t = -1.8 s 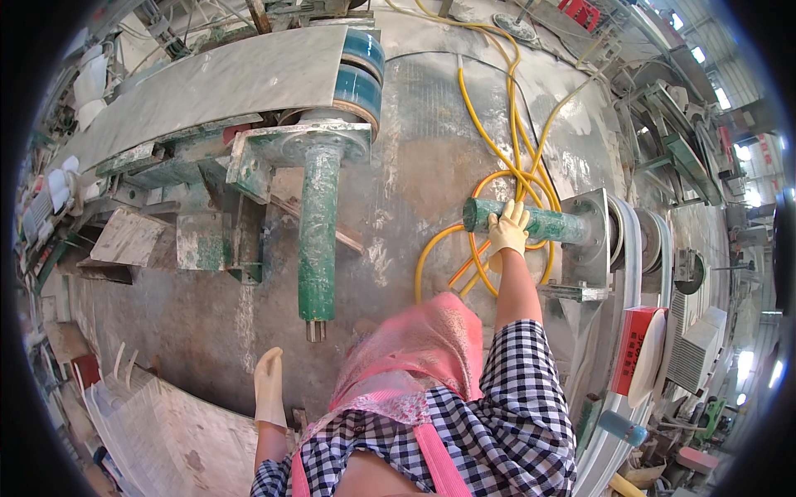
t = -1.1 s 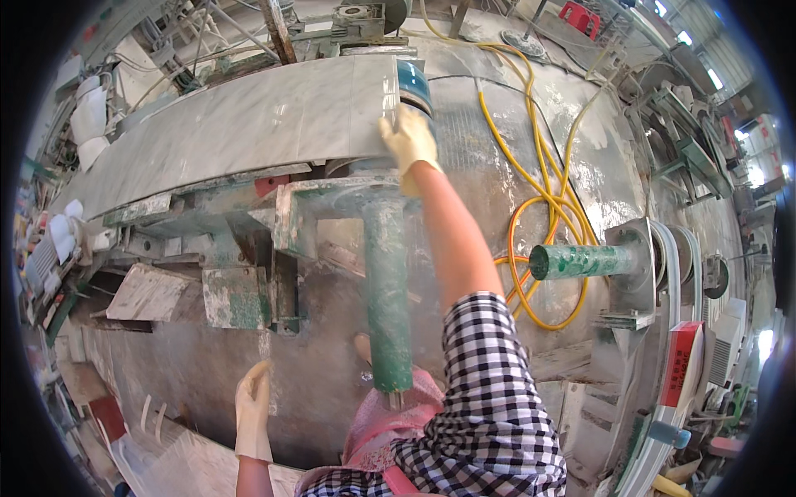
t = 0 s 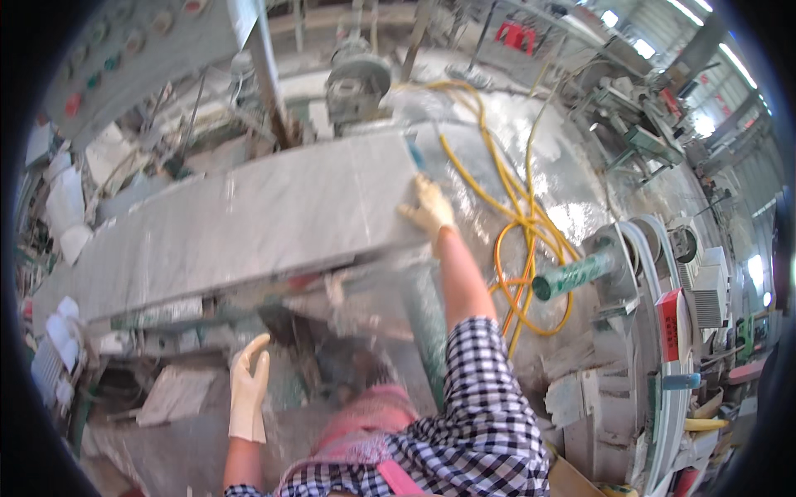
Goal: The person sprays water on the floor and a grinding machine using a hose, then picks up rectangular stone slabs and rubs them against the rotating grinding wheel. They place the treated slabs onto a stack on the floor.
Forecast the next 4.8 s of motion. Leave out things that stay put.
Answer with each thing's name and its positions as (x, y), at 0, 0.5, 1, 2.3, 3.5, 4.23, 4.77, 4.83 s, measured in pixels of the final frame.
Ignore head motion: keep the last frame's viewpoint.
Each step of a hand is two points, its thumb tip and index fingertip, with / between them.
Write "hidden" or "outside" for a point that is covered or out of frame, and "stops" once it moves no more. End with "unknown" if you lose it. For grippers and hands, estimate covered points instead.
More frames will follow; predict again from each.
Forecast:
bunch of grey marble slabs: (392, 193) (397, 181) (406, 171) (361, 176) (331, 180) (327, 184) (333, 175) (333, 174)
left hand: (265, 353)/(264, 338) (354, 222)/(347, 196) (397, 194)/(360, 166) (343, 192)/(317, 165) (306, 205)/(279, 178) (304, 174)/(306, 181) (269, 212)/(242, 191) (266, 207)/(238, 188)
right hand: (399, 208)/(417, 176) (400, 180)/(406, 161) (412, 187)/(415, 178) (361, 200)/(368, 184) (336, 203)/(346, 178) (326, 198)/(348, 186) (339, 208)/(350, 179) (338, 204)/(350, 178)

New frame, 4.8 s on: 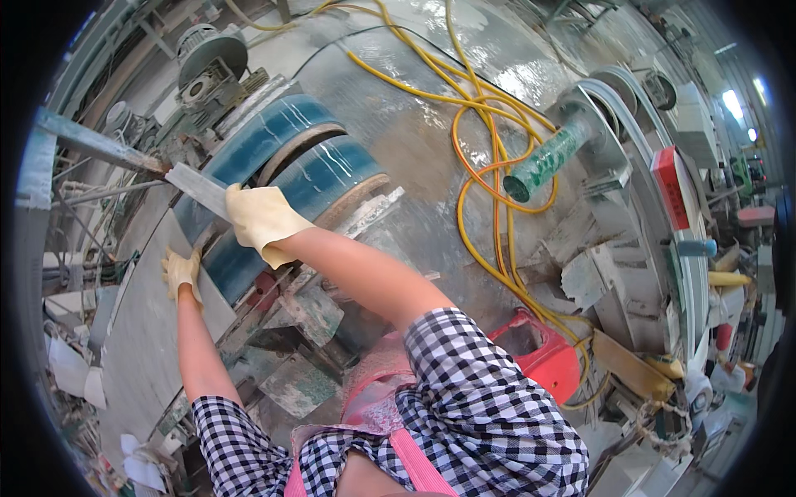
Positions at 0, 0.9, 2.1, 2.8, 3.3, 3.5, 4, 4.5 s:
bunch of grey marble slabs: (220, 201) (221, 215) (235, 257) (269, 241) (272, 213) (261, 244) (322, 468) outside
left hand: (198, 250)/(167, 250) (193, 232)/(200, 232) (214, 303)/(198, 271) (227, 295)/(213, 267) (252, 268)/(227, 253) (261, 308)/(235, 287) (364, 495)/(352, 496) outside
right hand: (246, 224)/(244, 186) (230, 235)/(247, 204) (285, 243)/(249, 218) (324, 210)/(315, 156) (319, 228)/(308, 195) (299, 279)/(280, 253) (309, 432)/(283, 423) outside

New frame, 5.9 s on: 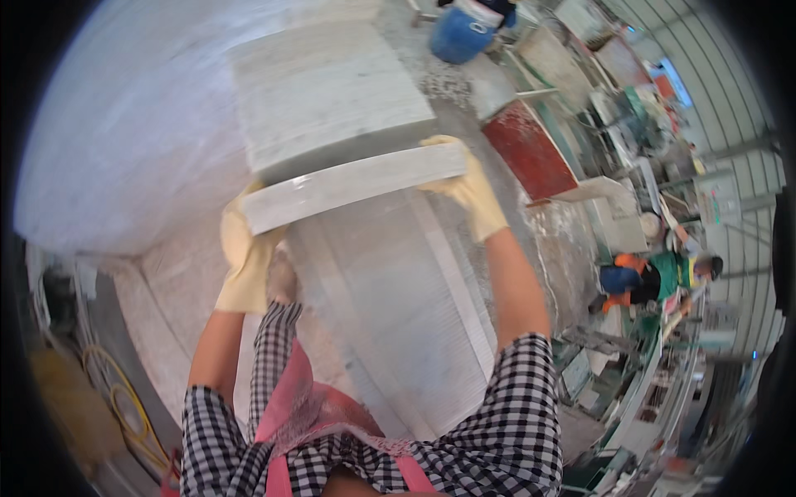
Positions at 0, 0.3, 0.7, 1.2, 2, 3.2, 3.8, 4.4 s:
bunch of grey marble slabs: (356, 184) (357, 180) (350, 170) (349, 168) (351, 144) (351, 144) (351, 144) hidden
left hand: (288, 201)/(280, 189) (291, 213)/(261, 184) (294, 210)/(285, 186) (292, 209)/(257, 181) (253, 157)/(256, 106) (410, 411)/(418, 391) unknown
right hand: (439, 156)/(435, 148) (427, 146)/(422, 137) (413, 168)/(417, 136) (415, 169)/(424, 150) (455, 390)/(464, 371) (426, 468)/(420, 468) outside outside

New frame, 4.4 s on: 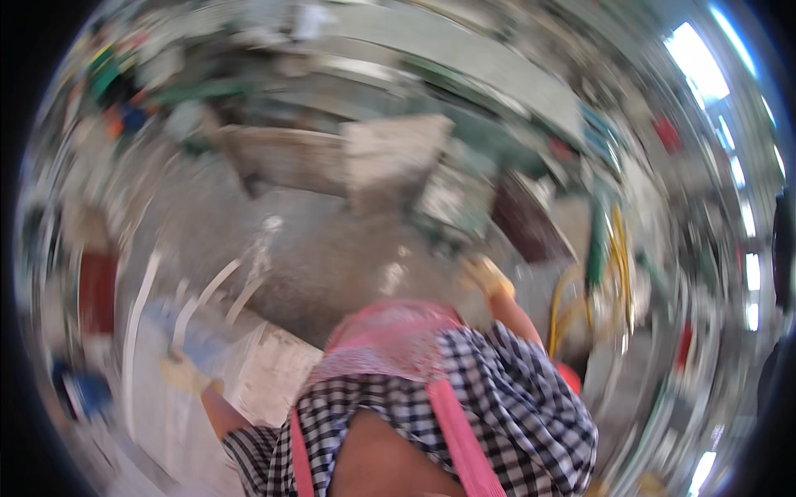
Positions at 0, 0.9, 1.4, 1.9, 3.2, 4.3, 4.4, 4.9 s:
bunch of grey marble slabs: hidden hidden hidden (564, 92) (572, 79) (562, 75) (546, 71) (551, 67)
left hand: (178, 343)/(169, 350) (356, 270)/(347, 268) (409, 201)/(401, 198) (388, 273)/(375, 265) (502, 84)/(500, 79) (517, 57)/(510, 57) (520, 56)/(514, 59) (513, 75)/(501, 54)
right hand: (470, 278)/(467, 264) (540, 314)/(534, 317) (577, 246)/(569, 257) (592, 121)/(586, 123) (563, 92)/(562, 91) (554, 85)/(553, 86) (548, 80)/(547, 81) (547, 83)/(544, 77)

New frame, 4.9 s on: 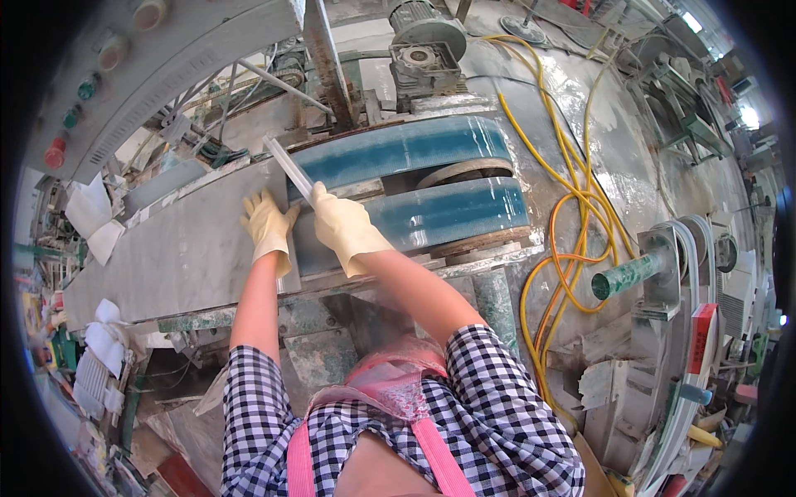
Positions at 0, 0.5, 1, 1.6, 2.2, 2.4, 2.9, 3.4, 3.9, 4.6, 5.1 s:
bunch of grey marble slabs: (305, 189) (310, 184) (293, 202) (293, 190) (289, 200) (295, 188) (297, 184) (301, 187) (295, 186) (320, 198) (302, 179)
left hand: (293, 207)/(261, 186) (283, 203)/(263, 191) (261, 201)/(263, 206) (262, 225)/(229, 205) (260, 202)/(263, 209) (258, 192)/(271, 188) (239, 234)/(208, 218) (214, 216)/(220, 212) (253, 199)/(253, 191) (235, 226)/(202, 218) (217, 223)/(212, 216)
right hand: (324, 213)/(322, 192) (327, 213)/(328, 191) (302, 208)/(313, 195) (312, 210)/(313, 195) (291, 209)/(319, 190) (299, 209)/(319, 189) (309, 207)/(324, 192) (312, 203)/(326, 192) (310, 206)/(333, 184) (344, 195)/(360, 161) (327, 209)/(348, 190)

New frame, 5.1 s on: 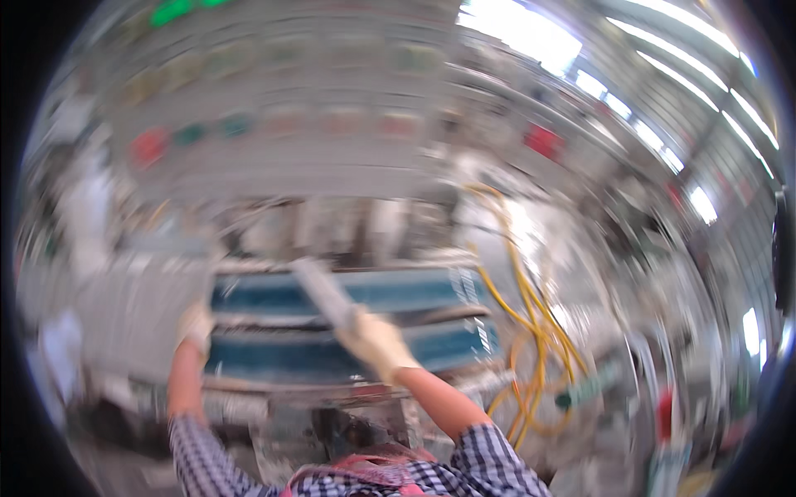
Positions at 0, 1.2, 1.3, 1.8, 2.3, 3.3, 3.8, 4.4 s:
bunch of grey marble slabs: (331, 301) (322, 301) (322, 303) (303, 355) (325, 356) (316, 352) (318, 349) (318, 341)
left hand: (216, 311)/(210, 302) (314, 277)/(334, 266) (305, 290)/(320, 276) (291, 369)/(281, 336) (264, 352)/(259, 336) (273, 347)/(267, 346) (282, 351)/(271, 352) (267, 365)/(259, 365)
right hand: (343, 330)/(360, 318) (340, 329)/(348, 309) (340, 331)/(348, 312) (352, 373)/(333, 342) (362, 368)/(356, 330) (370, 375)/(372, 328) (368, 375)/(374, 345) (377, 364)/(381, 333)

